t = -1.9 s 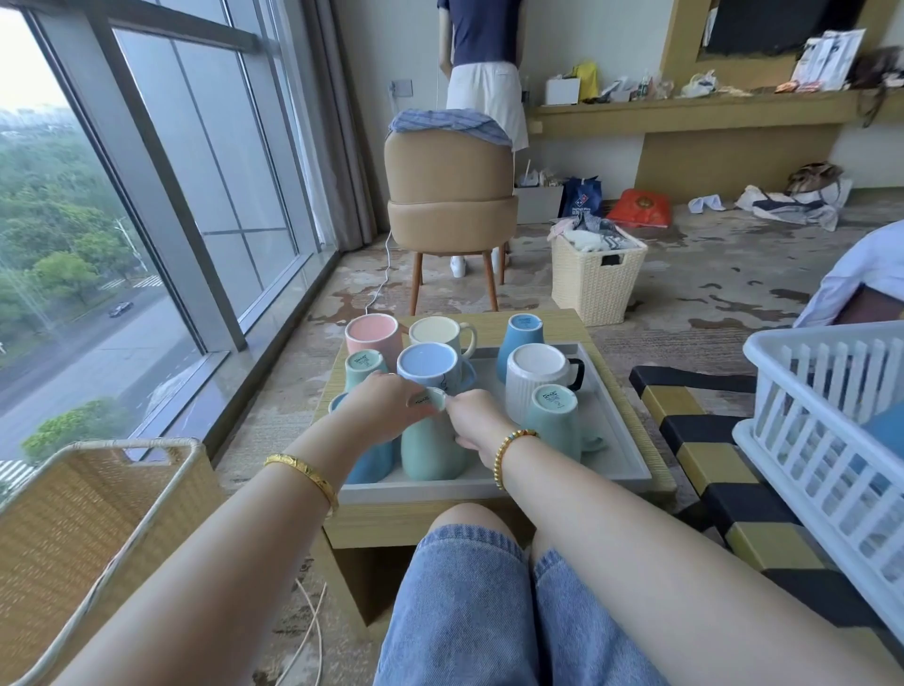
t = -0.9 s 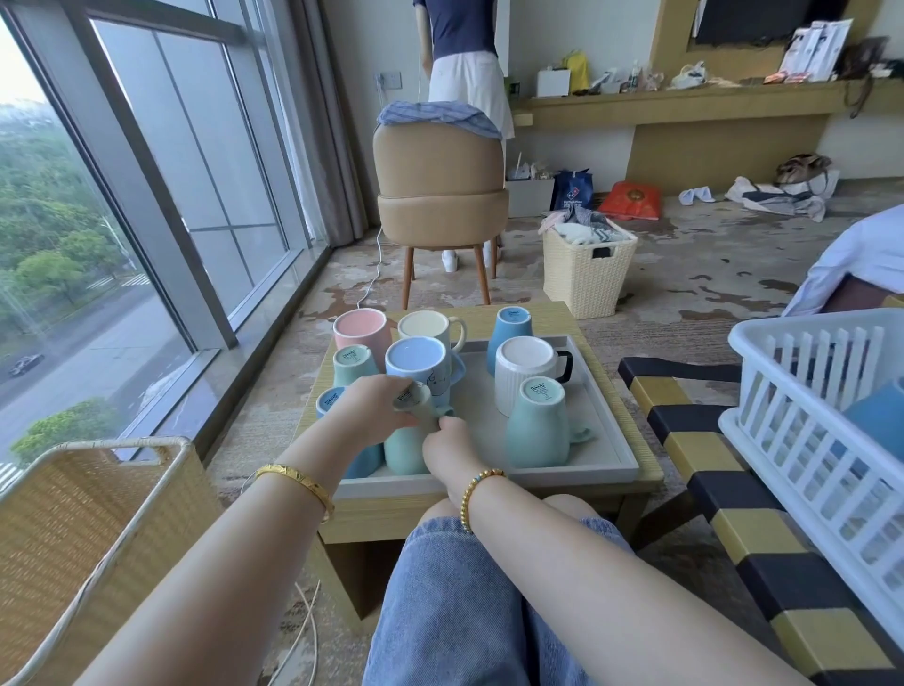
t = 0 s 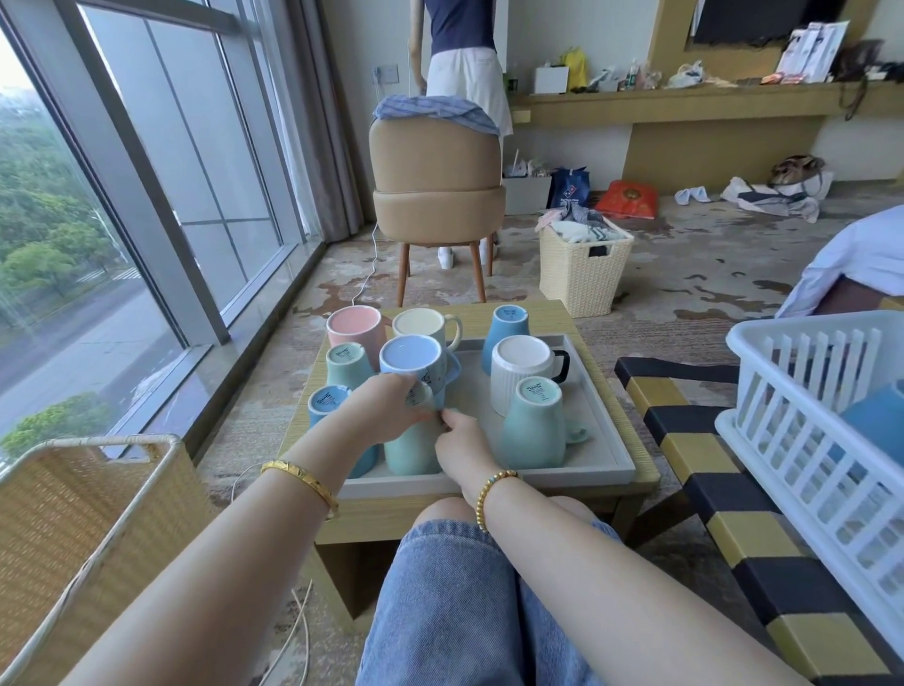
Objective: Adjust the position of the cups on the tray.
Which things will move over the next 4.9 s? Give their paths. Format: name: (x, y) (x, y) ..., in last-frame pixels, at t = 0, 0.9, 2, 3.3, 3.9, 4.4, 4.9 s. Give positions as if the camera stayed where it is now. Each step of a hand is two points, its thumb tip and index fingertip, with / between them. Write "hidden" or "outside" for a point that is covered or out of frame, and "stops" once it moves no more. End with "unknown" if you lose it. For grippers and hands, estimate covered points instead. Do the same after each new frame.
pale green mug: (412, 436) (428, 416) stops
blue ceramic mug: (506, 332) (506, 332) (480, 341) (477, 326) stops
white ribbed mug with black handle: (521, 368) (521, 368) (521, 368) (521, 368) (522, 364) (487, 380) (481, 380)
left hand: (432, 405)/(409, 394) (465, 325)/(464, 310) (462, 323)/(471, 313) (514, 330)/(507, 311) (534, 375)/(513, 329) (514, 387)/(486, 335) (497, 385)/(475, 331)
right hand: (448, 437)/(429, 408) (526, 331)/(518, 305) (508, 328)/(499, 339) (559, 334)/(541, 327) (555, 353)/(541, 367) (525, 364)/(504, 363) (514, 369)/(510, 375)

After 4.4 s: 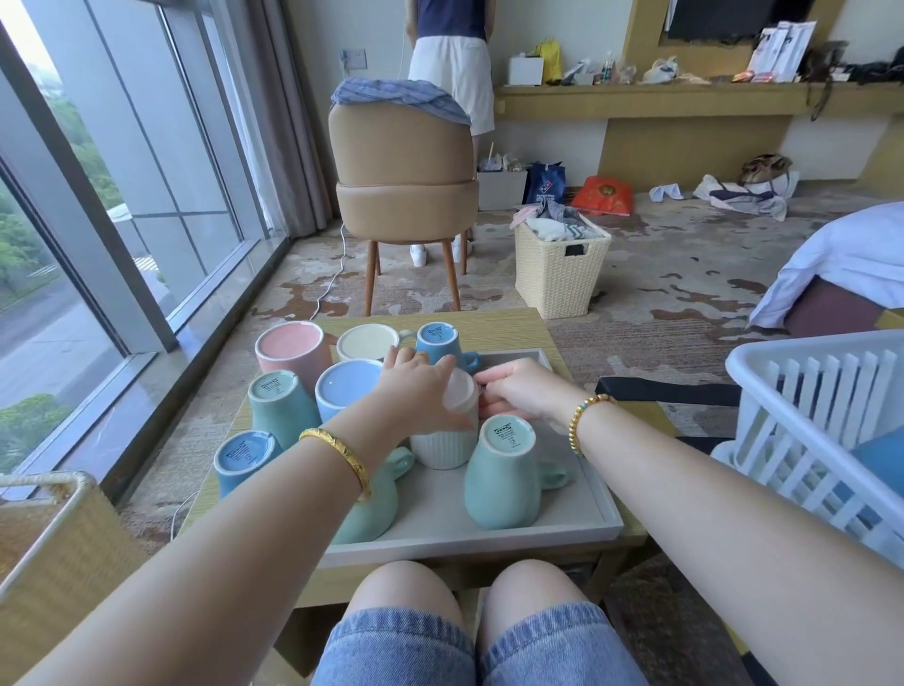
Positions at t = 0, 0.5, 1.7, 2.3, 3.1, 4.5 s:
mint green mug: (504, 474) (504, 474) (505, 474) (465, 481) (444, 479) (449, 478)
white ribbed mug with black handle: (446, 419) (440, 417) (436, 396) stops
left hand: (479, 424)/(448, 358) (460, 421)/(436, 353) (521, 456)/(500, 405) (478, 454)/(448, 428) (459, 466)/(461, 408) (521, 411)/(519, 381)
right hand: (492, 396)/(469, 392) (480, 402)/(476, 407) (547, 409)/(523, 406) (482, 438)/(468, 442) (485, 468)/(456, 474) (542, 442)/(521, 417)

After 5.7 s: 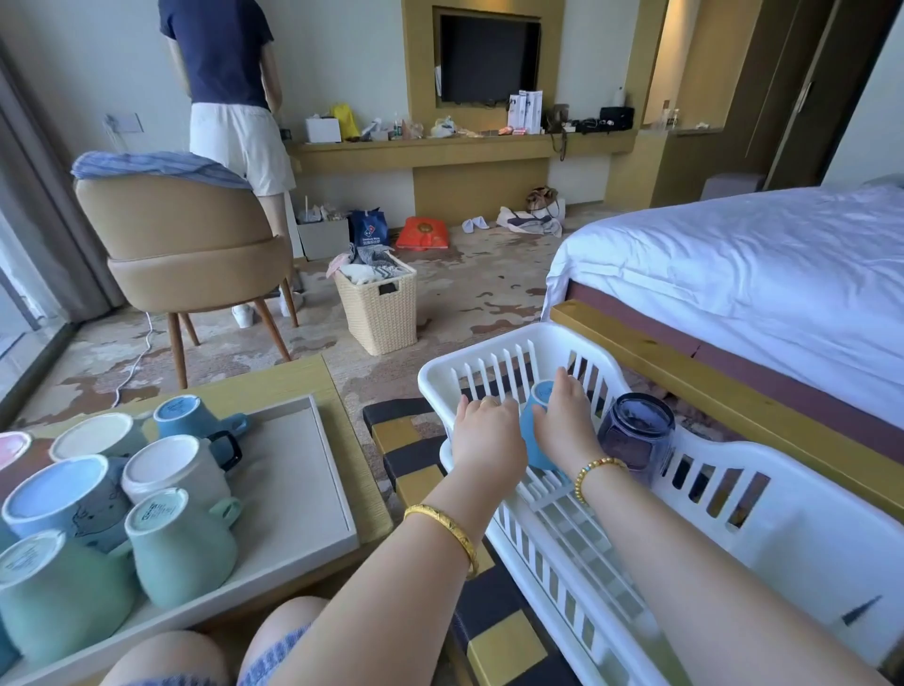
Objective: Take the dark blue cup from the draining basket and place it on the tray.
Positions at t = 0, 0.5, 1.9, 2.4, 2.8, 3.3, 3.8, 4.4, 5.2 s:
blue ceramic mug: (538, 423) (534, 424) (259, 413) (255, 422) (256, 422) (254, 424) (244, 421) (247, 419) (258, 421)
left hand: (508, 429)/(507, 402) (501, 430)/(504, 400) (190, 407)/(209, 379) (201, 424)/(197, 388) (195, 423)/(189, 389) (198, 423)/(197, 385) (200, 424)/(195, 385) (199, 424)/(195, 386) (243, 373)/(245, 350)
right hand: (541, 404)/(559, 367) (515, 414)/(540, 392) (246, 416)/(256, 376) (243, 418)/(251, 383) (243, 416)/(253, 375) (232, 415)/(246, 377) (226, 413)/(270, 378) (230, 410)/(252, 389) (319, 400)/(310, 396)

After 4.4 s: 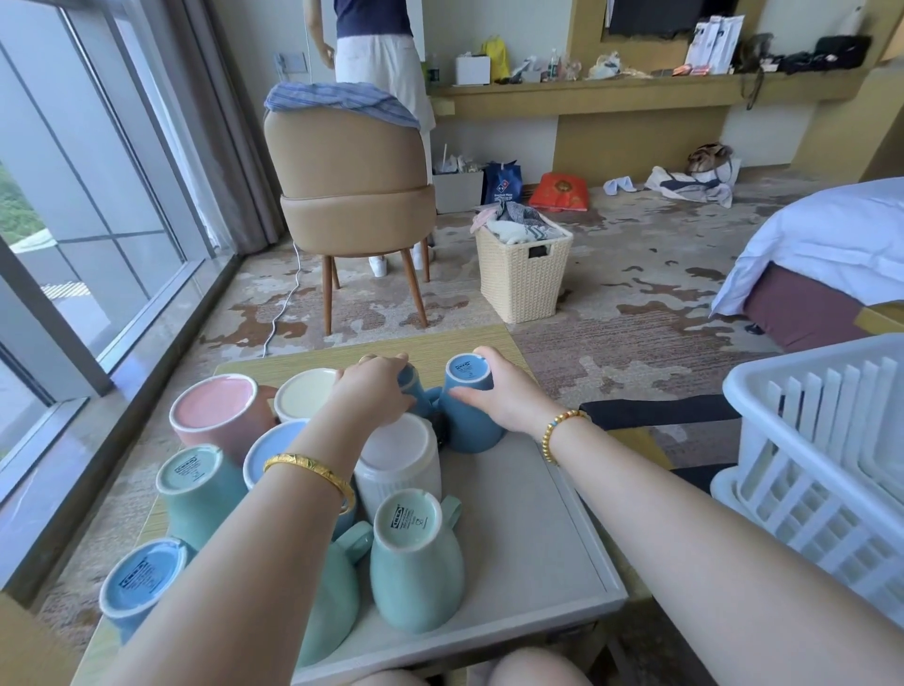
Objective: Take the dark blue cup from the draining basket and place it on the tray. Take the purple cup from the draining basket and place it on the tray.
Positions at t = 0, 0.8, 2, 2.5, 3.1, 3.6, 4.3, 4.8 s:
dark blue translucent cup: outside outside outside outside outside (711, 404) (494, 461) (495, 465)
left hand: (408, 395)/(401, 348) (514, 358)/(505, 323) outside outside outside (726, 460)/(650, 361) (465, 426)/(462, 424) (490, 447)/(467, 435)
right hand: (449, 388)/(466, 363) (594, 406)/(570, 394) outside outside outside (691, 389)/(729, 343) (457, 465)/(489, 417) (498, 482)/(508, 454)

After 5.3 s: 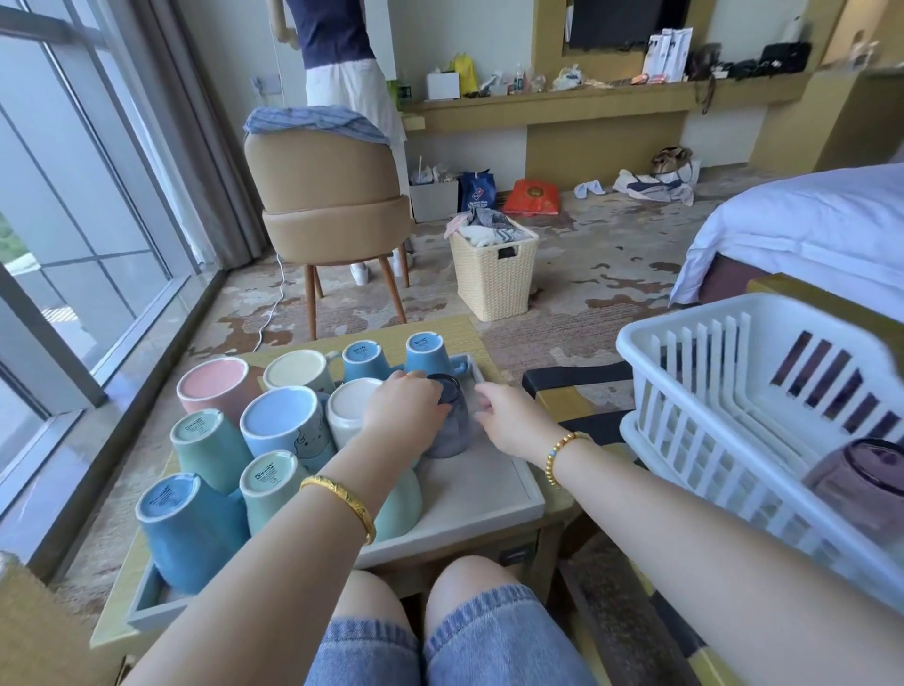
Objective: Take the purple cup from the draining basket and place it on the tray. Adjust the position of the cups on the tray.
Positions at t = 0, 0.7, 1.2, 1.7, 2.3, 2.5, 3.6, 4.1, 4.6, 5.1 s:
purple translucent cup: (862, 488) (862, 488) (862, 496) (884, 424) (566, 379) (493, 418) (439, 487) (445, 492) (437, 501) (400, 512)
left hand: (444, 396)/(431, 393) (822, 426)/(807, 407) (804, 467)/(804, 452) (822, 443)/(798, 390) (539, 397)/(520, 349) (451, 421)/(470, 395) (441, 457)/(426, 432) (446, 459)/(432, 436) (406, 468)/(382, 425) (405, 468)/(385, 424)
right hand: (476, 408)/(472, 399) (853, 382)/(830, 361) (814, 490)/(842, 439) (808, 419)/(861, 362) (522, 399)/(562, 320) (464, 432)/(497, 359) (442, 493)/(469, 444) (454, 490)/(465, 435) (420, 476)/(454, 421) (406, 412)/(446, 377)

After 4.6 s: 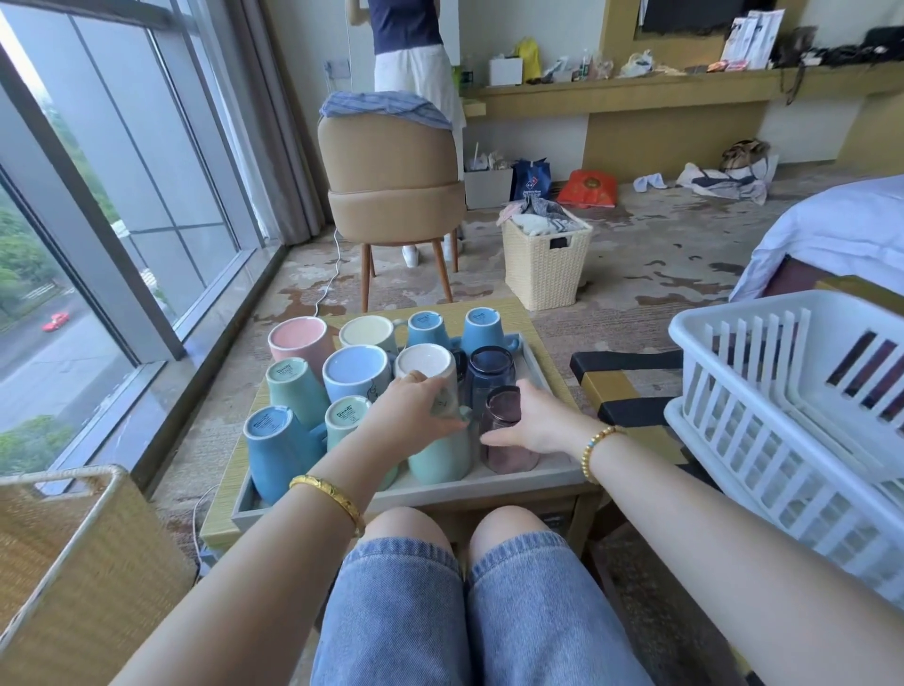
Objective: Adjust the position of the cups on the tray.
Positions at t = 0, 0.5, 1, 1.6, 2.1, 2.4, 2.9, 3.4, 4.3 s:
pale green mug: (352, 429) (352, 429) (352, 429) (352, 429) (352, 429) (352, 429) (352, 429) (358, 451) (357, 450)
left hand: (464, 422)/(443, 384) (464, 422)/(446, 384) (463, 424)/(444, 384) (443, 416)/(417, 369) (423, 369)/(417, 355) (394, 372)/(413, 362) (397, 392)/(412, 354) (383, 416)/(355, 386) (383, 415)/(349, 399)
right hand: (476, 430)/(507, 388) (463, 377)/(501, 350) (485, 353)/(521, 343) (473, 403)/(460, 387) (473, 380)/(460, 370) unknown

